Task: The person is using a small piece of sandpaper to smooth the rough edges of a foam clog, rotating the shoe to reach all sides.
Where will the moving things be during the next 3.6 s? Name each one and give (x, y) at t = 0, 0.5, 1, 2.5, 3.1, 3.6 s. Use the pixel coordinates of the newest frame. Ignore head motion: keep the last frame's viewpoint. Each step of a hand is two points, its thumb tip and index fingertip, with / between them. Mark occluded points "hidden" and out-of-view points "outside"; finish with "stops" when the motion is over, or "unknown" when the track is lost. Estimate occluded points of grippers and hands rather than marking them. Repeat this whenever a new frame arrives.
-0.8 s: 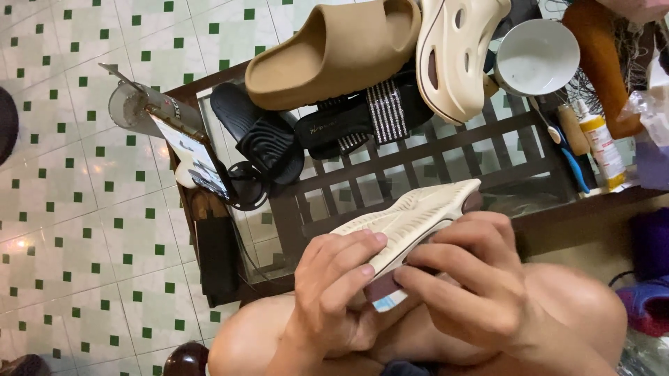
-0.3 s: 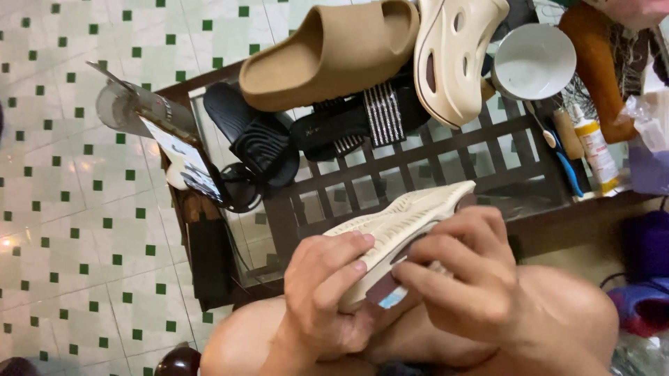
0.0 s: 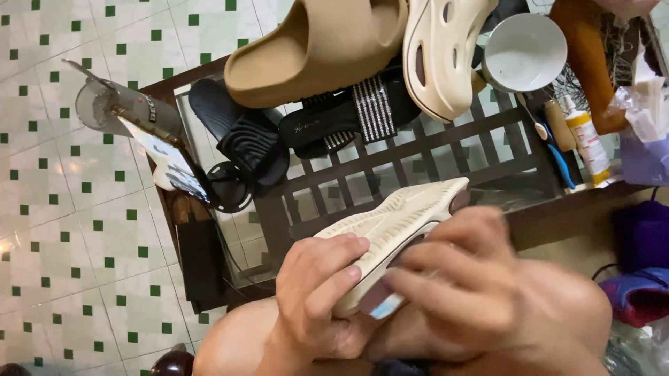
small piece of sandpaper: (382, 298) (405, 277) (417, 256) (430, 226) (409, 245) (422, 240)
left hand: (379, 301)/(353, 273) (388, 306)/(347, 259) (388, 302)/(343, 251) (387, 297)/(347, 251) (381, 299)/(343, 253) (391, 300)/(353, 250)
right hand: (409, 287)/(392, 279) (445, 263)/(414, 256) (447, 231)/(430, 238) (452, 205)/(444, 216) (414, 225)/(419, 229) (443, 219)/(435, 228)

